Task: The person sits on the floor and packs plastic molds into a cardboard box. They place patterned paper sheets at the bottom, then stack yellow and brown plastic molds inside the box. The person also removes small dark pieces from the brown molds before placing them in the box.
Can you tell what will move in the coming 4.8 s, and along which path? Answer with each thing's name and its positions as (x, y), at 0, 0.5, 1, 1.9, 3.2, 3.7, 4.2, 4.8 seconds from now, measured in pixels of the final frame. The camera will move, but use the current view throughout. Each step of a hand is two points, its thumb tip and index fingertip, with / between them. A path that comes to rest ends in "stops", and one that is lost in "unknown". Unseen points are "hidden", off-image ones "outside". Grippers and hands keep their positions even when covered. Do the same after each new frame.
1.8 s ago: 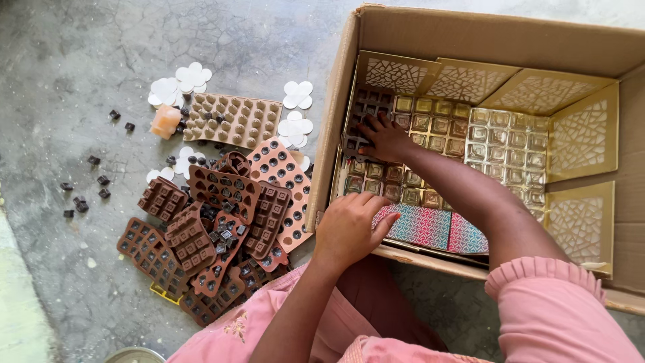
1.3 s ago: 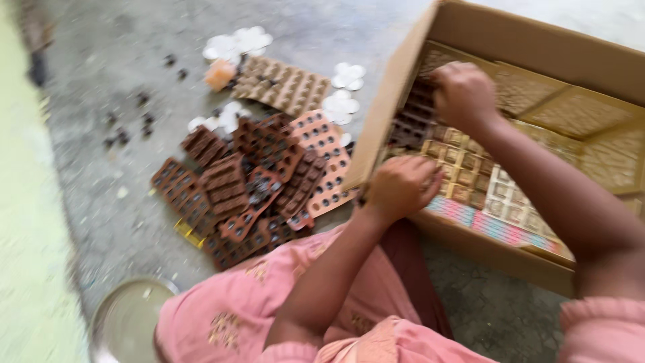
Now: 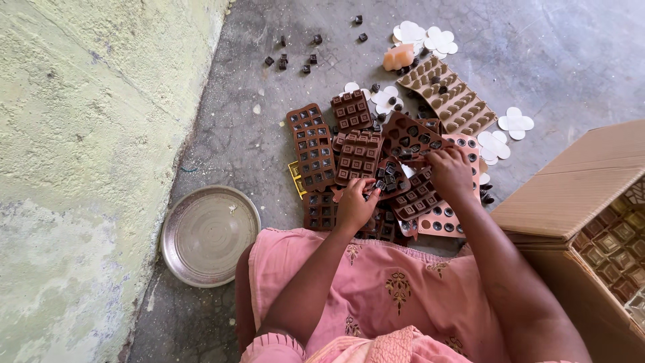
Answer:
brown heart-cavity mold: (411, 139) (413, 178) (393, 188) (406, 182) (374, 196) (394, 187) (388, 188) (385, 191)
left hand: (378, 191)/(373, 182) (392, 199)/(381, 176) (383, 190)/(373, 190) (390, 199)/(381, 186) (372, 187)/(356, 191) (381, 192)/(370, 189) (366, 191)/(358, 181) (357, 184)/(352, 182)
right hand: (434, 161)/(426, 156) (456, 166)/(447, 157) (422, 167)/(419, 162) (417, 177)/(424, 162) (380, 217)/(384, 199) (416, 180)/(428, 162) (417, 177)/(417, 167) (406, 197)/(413, 164)

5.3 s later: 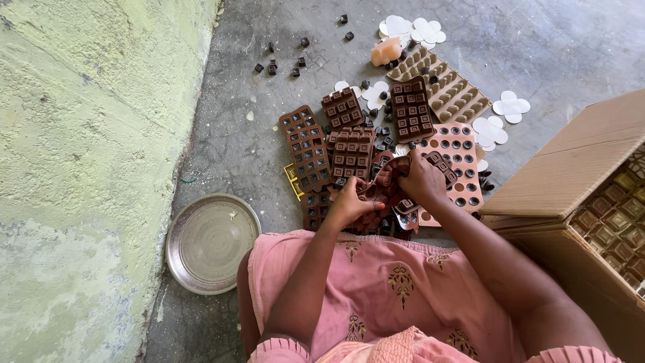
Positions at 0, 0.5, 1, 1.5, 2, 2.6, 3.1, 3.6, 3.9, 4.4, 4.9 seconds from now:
brown heart-cavity mold: (382, 186) (374, 187) (385, 183) (383, 187) (372, 180) (378, 183) (377, 172) (365, 188) stops
left hand: (382, 205)/(361, 186) (351, 194)/(343, 173) (368, 186)/(344, 164) (384, 191)/(372, 173) (348, 184)/(340, 157) (353, 184)/(342, 159) (335, 177)/(335, 162) (339, 189)/(337, 183) (349, 196)/(336, 184) (350, 191)/(335, 175) (352, 197)/(341, 176)
right hand: (402, 178)/(413, 159) (386, 201)/(394, 172) (398, 177)/(407, 155) (387, 190)/(405, 156) (381, 189)/(401, 163) (398, 181)/(403, 164) (410, 183)/(401, 175) (394, 188)/(386, 183) (380, 196)/(367, 182) (380, 195)/(365, 184) (381, 200)/(364, 189)

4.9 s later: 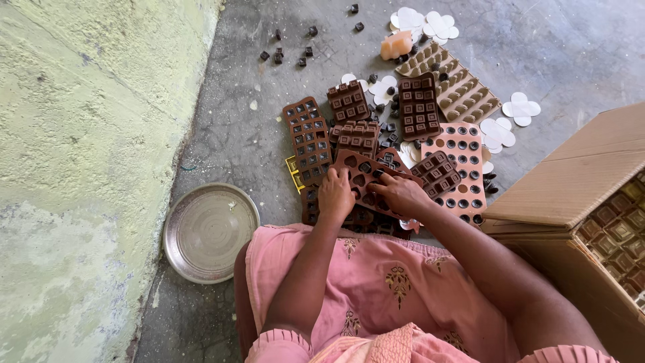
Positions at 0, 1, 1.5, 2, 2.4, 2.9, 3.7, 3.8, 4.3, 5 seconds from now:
brown heart-cavity mold: (370, 182) (368, 181) (374, 186) (372, 187) (372, 189) (372, 189) (377, 192) (376, 193) (372, 189) (383, 198)
small dark piece: hidden hidden hidden hidden (383, 195) (383, 194) (335, 168) (328, 155) (289, 87) (289, 87)
left hand: (355, 192)/(345, 170) (357, 197)/(355, 176) (365, 200)/(354, 177) (390, 203)/(387, 188) (394, 204)/(380, 187) (392, 199)/(380, 188) (352, 168)/(337, 159) (354, 170)/(338, 157) (384, 193)/(370, 179) (363, 183)/(349, 167)
right hand: (385, 196)/(367, 184) (374, 190)/(373, 179) (400, 170)/(408, 155) (397, 197)/(396, 183) (399, 201)/(393, 191) (396, 193)/(393, 192) (385, 184)/(387, 177) (384, 186)/(383, 179) (389, 192)/(383, 182) (381, 183)/(381, 176)

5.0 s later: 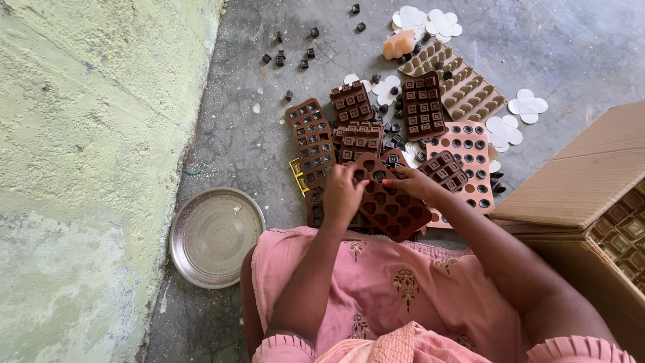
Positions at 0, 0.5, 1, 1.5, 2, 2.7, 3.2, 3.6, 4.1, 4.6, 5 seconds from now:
brown heart-cavity mold: (388, 198) (383, 195) (390, 198) (397, 196) outside outside outside outside outside outside outside
left hand: (368, 183)/(354, 167) (382, 188)/(372, 175) (365, 178)/(357, 171) (339, 163)/(332, 150) (391, 173)/(391, 162) (583, 291)/(614, 263) (574, 288)/(601, 260) (578, 291)/(600, 261) (578, 291)/(600, 261) (577, 289)/(598, 260) (581, 287)/(609, 258)
right hand: (386, 183)/(386, 175) (388, 185)/(383, 179) (388, 189)/(387, 179) (394, 186)/(397, 159) outside outside outside outside outside outside outside

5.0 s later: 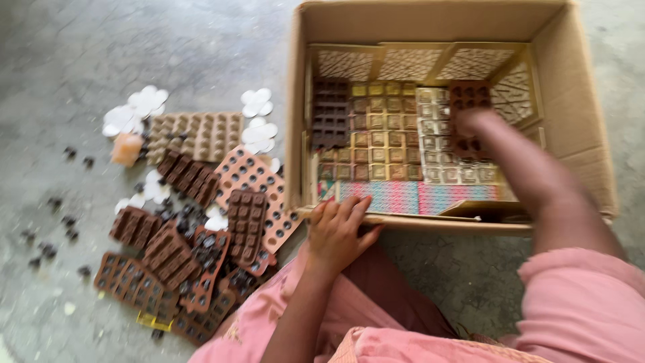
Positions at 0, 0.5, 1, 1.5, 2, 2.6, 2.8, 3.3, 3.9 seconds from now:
brown heart-cavity mold: (471, 118) (450, 152) hidden hidden hidden hidden hidden hidden hidden
brown square-cavity mold: (246, 226) (246, 226) (281, 223) (277, 232) (246, 248) (260, 257) (253, 251) (265, 265) (260, 255)
left hand: (379, 226)/(368, 197) (311, 231)/(305, 218) (243, 277)/(232, 271) (242, 270)/(233, 263) (243, 269)/(234, 266) (249, 267)/(240, 260) (243, 271)/(228, 268) stops
right hand: (462, 133)/(462, 124) (324, 192)/(316, 172) (295, 229)/(265, 210) (283, 213)/(272, 215) (249, 239)/(243, 236) (259, 251)/(246, 251) (260, 239)/(242, 235) (255, 260)/(249, 261) (261, 242)/(249, 243)

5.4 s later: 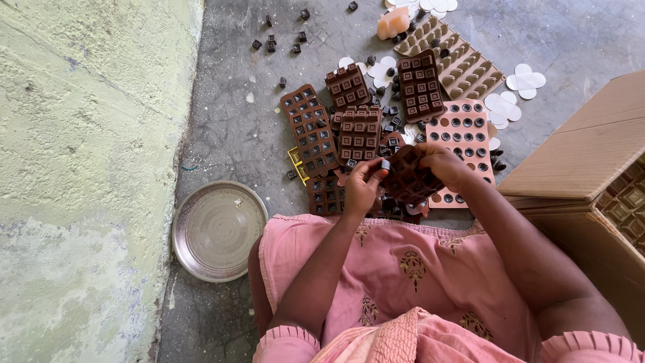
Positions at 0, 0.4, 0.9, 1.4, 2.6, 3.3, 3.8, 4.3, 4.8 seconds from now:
brown square-cavity mold: (412, 175) (407, 176) (389, 162) (391, 162) (381, 165) (400, 172) (404, 170) (392, 172) (385, 163)
left hand: (387, 171)/(383, 159) (385, 167)/(390, 163) (371, 163)/(380, 166) (376, 169)/(380, 168) (346, 161)/(351, 162) (394, 183)/(383, 164) (369, 171)/(351, 153) (370, 168)/(373, 163) (370, 170)/(373, 165)
right hand: (418, 163)/(406, 158) (422, 162)/(406, 154) (387, 180)/(393, 162) (381, 176)/(394, 166) (398, 183)/(395, 151) (395, 181)/(392, 171) (403, 175)/(400, 158) (397, 174)/(392, 167) (374, 184)/(386, 160)

